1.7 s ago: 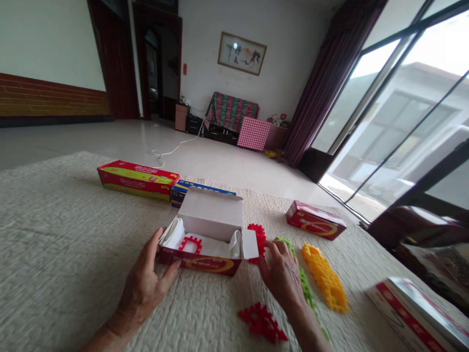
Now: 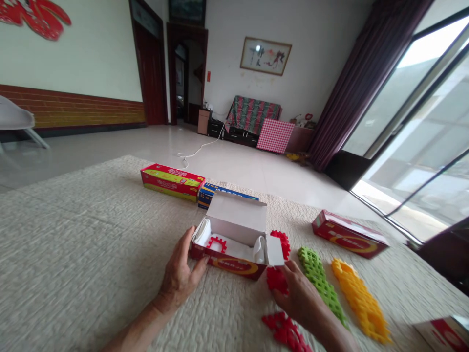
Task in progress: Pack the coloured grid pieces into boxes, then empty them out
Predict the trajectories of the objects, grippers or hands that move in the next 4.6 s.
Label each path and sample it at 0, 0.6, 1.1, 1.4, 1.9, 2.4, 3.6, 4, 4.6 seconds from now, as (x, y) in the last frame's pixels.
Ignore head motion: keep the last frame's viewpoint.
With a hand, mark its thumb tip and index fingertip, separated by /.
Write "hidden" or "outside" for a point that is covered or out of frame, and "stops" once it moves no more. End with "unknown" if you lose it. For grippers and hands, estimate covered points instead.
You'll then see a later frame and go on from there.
dark red cardboard box with white interior: (229, 250) (227, 255) (229, 263) stops
solid red square grid piece: (276, 279) (270, 296) (289, 285) (242, 256) (239, 264) stops
solid red square grid piece: hidden hidden hidden hidden hidden hidden hidden (291, 286) (226, 252)
left hand: (202, 254)/(193, 228) (194, 260)/(190, 236) (192, 267)/(191, 238) (192, 267)/(192, 238) stops
right hand: (280, 288)/(271, 273) (273, 312)/(261, 269) (292, 301)/(285, 266) (244, 265)/(240, 253) (245, 266)/(240, 256) (299, 265)/(289, 254) unknown

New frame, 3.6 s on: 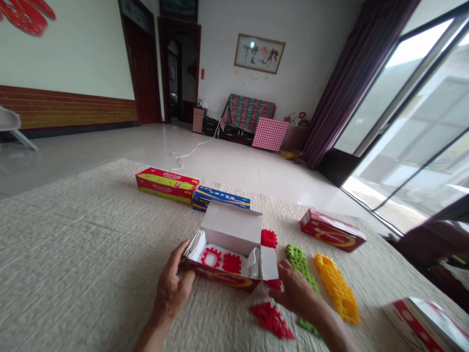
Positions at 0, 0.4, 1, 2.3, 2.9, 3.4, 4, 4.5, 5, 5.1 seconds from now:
solid red square grid piece: hidden (279, 280) (220, 252) (212, 259) stops
red square grid piece with cutouts: (269, 239) (269, 239) (269, 239) (270, 238) (269, 233) (239, 254) (235, 262) stops
red square window grid piece: hidden hidden hidden hidden hidden (269, 240) (269, 240) (270, 241) (242, 243) (225, 249)

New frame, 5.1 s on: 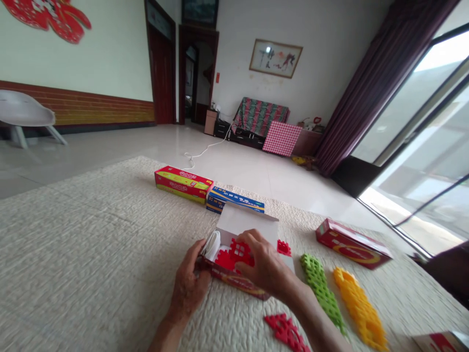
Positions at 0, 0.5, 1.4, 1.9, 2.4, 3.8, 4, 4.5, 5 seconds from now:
red square window grid piece: (240, 251) (226, 260) (226, 260) (226, 260) (226, 260) hidden hidden hidden hidden
red square grid piece with opening: (284, 248) (284, 248) (284, 248) (257, 256) (249, 265) stops
red square window grid piece: hidden hidden hidden hidden (284, 249) (234, 252) (227, 259) stops
right hand: (244, 262)/(236, 246) (271, 242)/(267, 235) (287, 256)/(280, 247) (263, 271)/(255, 254) (296, 252)/(289, 241) (234, 264)/(228, 247) (259, 253)/(254, 243) (283, 257)/(277, 251) (285, 256)/(278, 248)

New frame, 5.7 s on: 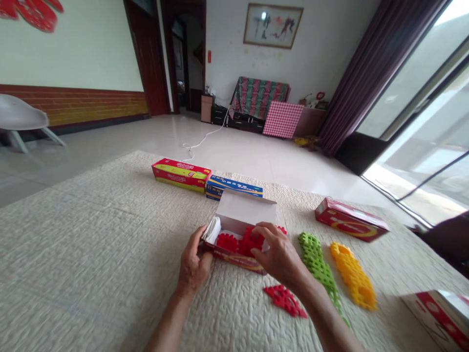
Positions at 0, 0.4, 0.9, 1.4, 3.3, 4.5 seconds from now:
red square grid piece: (281, 231) (281, 231) (281, 231) (281, 231) (283, 234) (244, 221)
left hand: (208, 250)/(206, 226) (207, 250)/(205, 227) (208, 246)/(201, 225) (204, 248)/(198, 231) (203, 240)/(200, 222) (204, 240)/(202, 220)
right hand: (257, 247)/(251, 234) (288, 278)/(291, 262) (274, 274)/(272, 254) (279, 278)/(274, 265) (287, 237)/(277, 231) (250, 229)/(242, 215)

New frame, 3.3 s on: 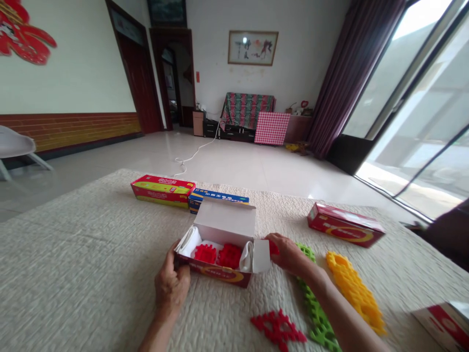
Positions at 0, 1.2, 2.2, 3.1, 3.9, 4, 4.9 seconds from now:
red square grid piece: (273, 247) (226, 237) (206, 251) (206, 251) (206, 251) (206, 251) hidden
red triangular grid piece: (286, 331) (286, 331) (286, 331) (286, 331) (286, 331) (281, 331) (205, 246)
right hand: (277, 251)/(265, 245) (229, 247)/(221, 232) (267, 247)/(260, 243) (232, 251)/(227, 240) (291, 342)/(268, 313) (291, 341)/(271, 326) (212, 247)/(206, 244)

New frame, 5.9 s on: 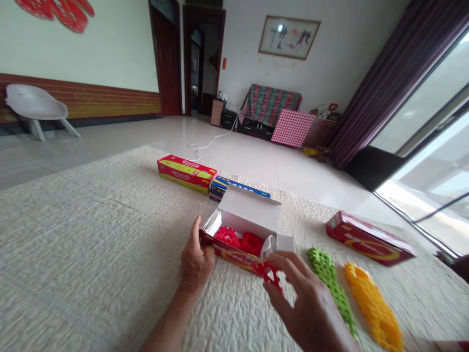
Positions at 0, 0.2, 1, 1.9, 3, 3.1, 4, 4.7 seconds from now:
dark red cardboard box with white interior: (239, 244) (238, 245) (246, 245) (271, 273) (268, 279) (266, 281) (271, 281) (271, 280)
red triangular grid piece: (272, 275) (250, 235) (294, 287) (294, 287) (294, 287) (294, 287) hidden hidden
left hand: (206, 246)/(197, 218) (206, 245)/(198, 218) (211, 245)/(211, 219) (235, 265)/(240, 246) (233, 255)/(234, 230) (232, 255)/(232, 230) (233, 250)/(234, 232) (228, 254)/(237, 233)
right hand: (271, 278)/(263, 263) (254, 234)/(248, 226) (277, 261)/(282, 240) (312, 291)/(301, 278) (310, 289)/(312, 257) (311, 289)/(308, 256) (339, 290)/(314, 261) (316, 282)/(304, 265)

